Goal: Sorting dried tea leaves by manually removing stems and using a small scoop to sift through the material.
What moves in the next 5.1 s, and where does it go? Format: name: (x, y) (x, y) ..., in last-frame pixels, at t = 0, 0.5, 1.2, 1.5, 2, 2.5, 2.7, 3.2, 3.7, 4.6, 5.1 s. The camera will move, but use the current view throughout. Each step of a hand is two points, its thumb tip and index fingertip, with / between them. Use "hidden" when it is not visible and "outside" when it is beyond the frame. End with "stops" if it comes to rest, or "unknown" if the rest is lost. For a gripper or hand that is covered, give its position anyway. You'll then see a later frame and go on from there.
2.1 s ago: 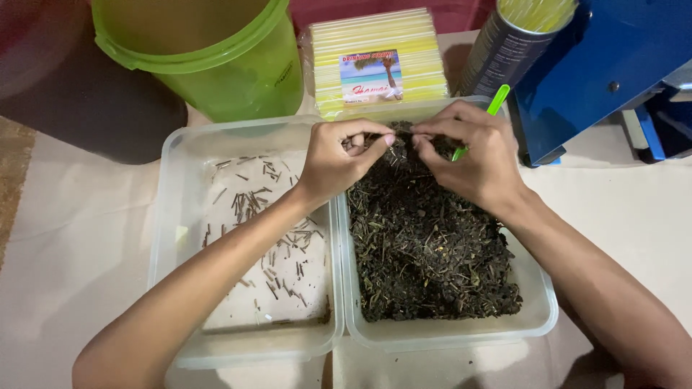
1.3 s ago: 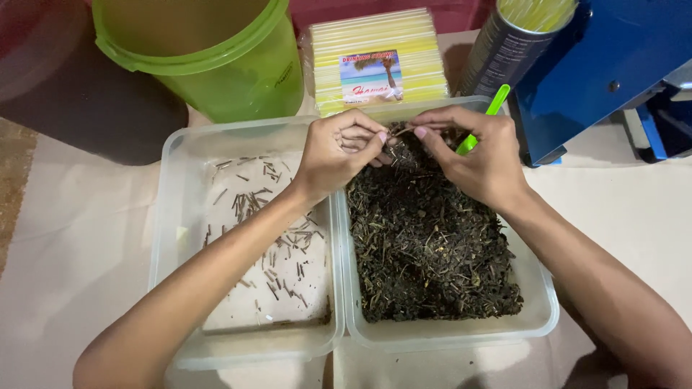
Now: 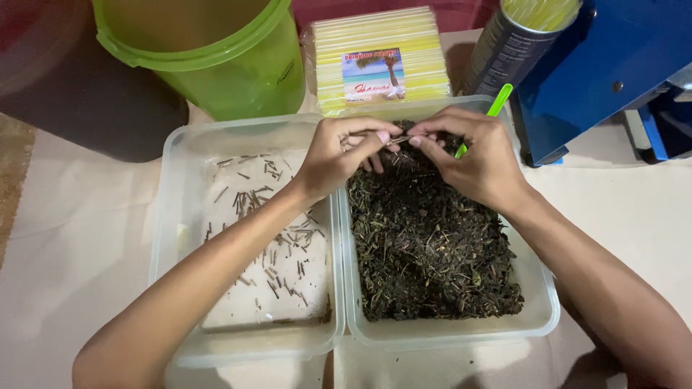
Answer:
long brown tea stem: (399, 139) (401, 135) (402, 139) (402, 141) (400, 143) (400, 144) (400, 145) (401, 145) (411, 140) (394, 116) (395, 116)
left hand: (390, 138)/(402, 130) (394, 146)/(397, 129) (392, 144)/(400, 132) (393, 146)/(400, 133) (393, 149)/(400, 138) (395, 146)/(401, 139) (400, 149)/(407, 129) (399, 148)/(406, 143) (397, 143)/(399, 141) (387, 130)/(389, 124) (387, 130)/(389, 124)
right hand: (416, 142)/(410, 136) (417, 135)/(412, 131) (414, 145)/(411, 142) (411, 148)/(401, 147) (408, 151)/(397, 150) (409, 150)/(401, 149) (409, 149)/(401, 150) (415, 153)/(404, 155) (441, 136)/(431, 118) (435, 236)/(404, 174) (450, 250)/(449, 263)

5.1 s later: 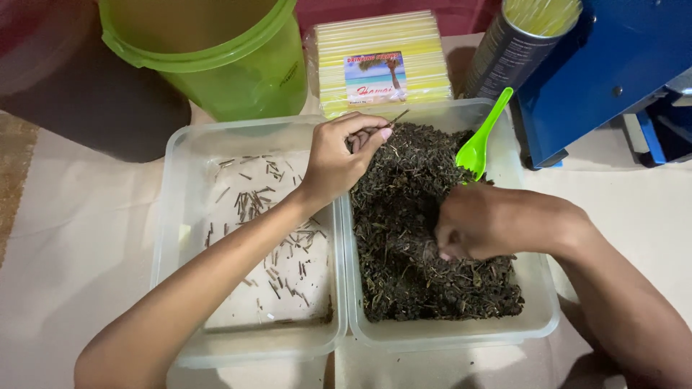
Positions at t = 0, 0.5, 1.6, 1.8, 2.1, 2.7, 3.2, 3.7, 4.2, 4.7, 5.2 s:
right hand: (451, 252)/(450, 264) (426, 175)/(422, 178) (417, 279)/(362, 240) (403, 253)/(366, 233) (399, 205)/(392, 185) (386, 246)/(362, 230) (406, 171)/(402, 158) (415, 174)/(398, 165) (420, 155)/(393, 145) (450, 164)/(415, 145) (441, 199)/(428, 181)

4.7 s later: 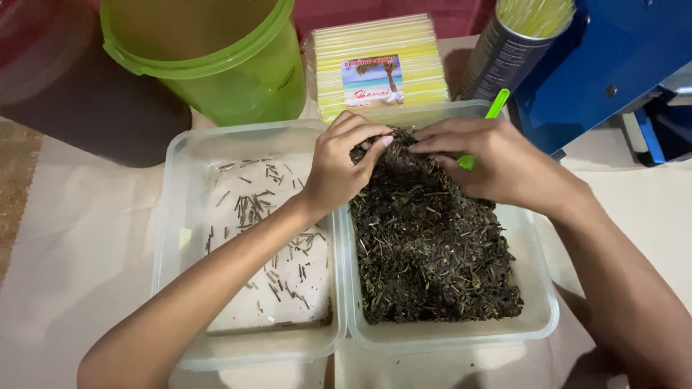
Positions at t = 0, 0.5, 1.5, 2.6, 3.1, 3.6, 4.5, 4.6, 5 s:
short pale tea stem: hidden hidden (407, 179) (409, 156) hidden hidden hidden hidden hidden
right hand: (446, 165)/(410, 148) (438, 200)/(425, 182) (423, 188)/(410, 179) (426, 166)/(430, 167) (417, 186)/(411, 184) (421, 169)/(410, 173) (433, 169)/(423, 163) (437, 175)/(408, 172) (430, 182)/(424, 182)

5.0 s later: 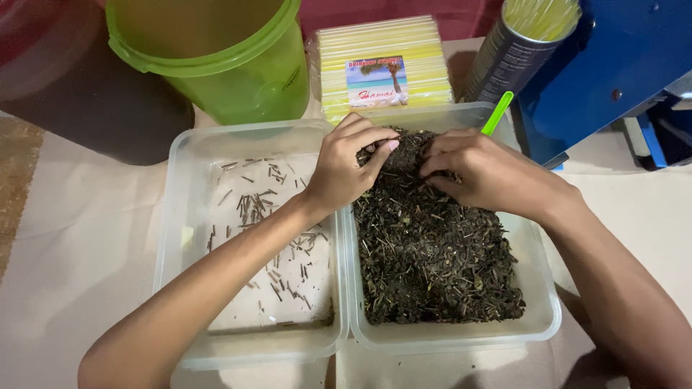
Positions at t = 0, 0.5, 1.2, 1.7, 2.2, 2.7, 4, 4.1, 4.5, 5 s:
small bunch of tea stems: hidden hidden hidden hidden hidden hidden (433, 136) (431, 139) (428, 130) (406, 152)
left hand: (397, 139)/(399, 135) (398, 141)/(398, 136) (397, 142)/(398, 138) (398, 142)/(398, 138) (397, 140)/(398, 136) (396, 140)/(399, 136) (397, 144)/(398, 139) (397, 143)/(398, 139) (399, 146)/(399, 139) (400, 154)/(402, 152)
right hand: (433, 183)/(427, 183) (435, 181)/(423, 169) (438, 173)/(430, 162) (431, 191)/(419, 166) (434, 191)/(429, 182) (437, 182)/(443, 180) (451, 157)/(435, 142) (450, 149)/(431, 129) (434, 138)/(445, 128) (420, 157)/(417, 158)

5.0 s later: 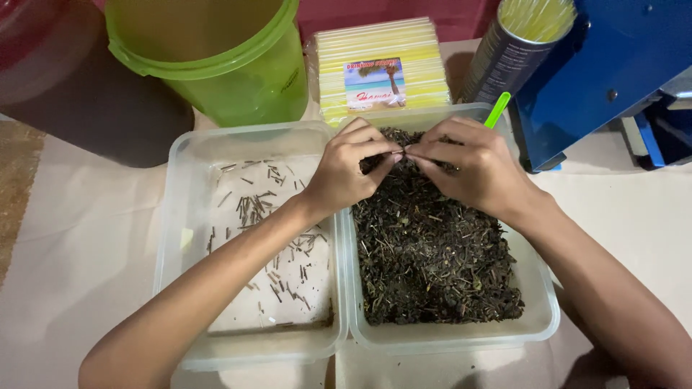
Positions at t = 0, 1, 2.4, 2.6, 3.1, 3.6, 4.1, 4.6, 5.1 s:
small bunch of tea stems: (403, 152) (402, 154) (398, 144) (398, 144) (401, 145) (403, 157) (401, 165) (341, 167) (280, 200)
left hand: (398, 155)/(400, 152) (398, 158)/(399, 155) (391, 145)/(397, 139) (393, 145)/(398, 140) (397, 152)/(399, 146) (397, 160)/(398, 157) (397, 167)/(399, 165) (335, 175)/(337, 167) (280, 211)/(283, 204)
right hand: (418, 157)/(415, 158) (415, 160)/(408, 163) (435, 174)/(439, 175) (435, 174)/(443, 172) (421, 164)/(424, 140) (411, 166)/(404, 163) (414, 173)/(403, 167) (352, 176)/(344, 169) (291, 203)/(283, 201)

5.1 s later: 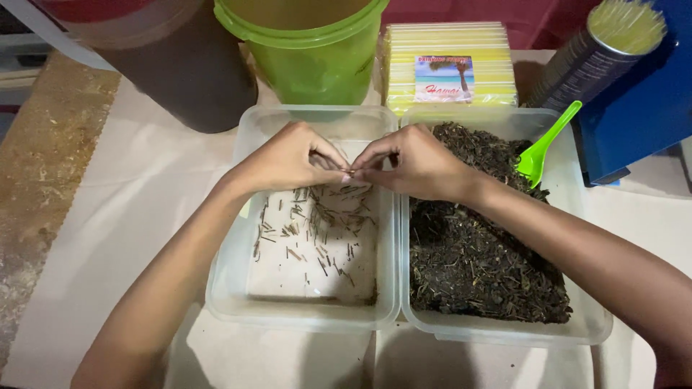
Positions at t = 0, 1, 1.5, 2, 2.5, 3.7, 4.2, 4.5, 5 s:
left hand: (349, 181)/(350, 176) (431, 164)/(425, 156) (476, 138)/(481, 134) (466, 134)/(469, 123) (468, 134)/(475, 122) (469, 138)/(472, 135) (453, 137)/(460, 132) (461, 153)/(466, 145) (458, 149)/(455, 148)
right hand: (362, 174)/(354, 172) (484, 156)/(475, 150) (495, 155)/(491, 156) (484, 139)/(479, 132) (477, 141)/(472, 132) (484, 151)/(479, 147) (489, 152)/(476, 146) (491, 160)/(482, 159) (508, 153)/(498, 147)

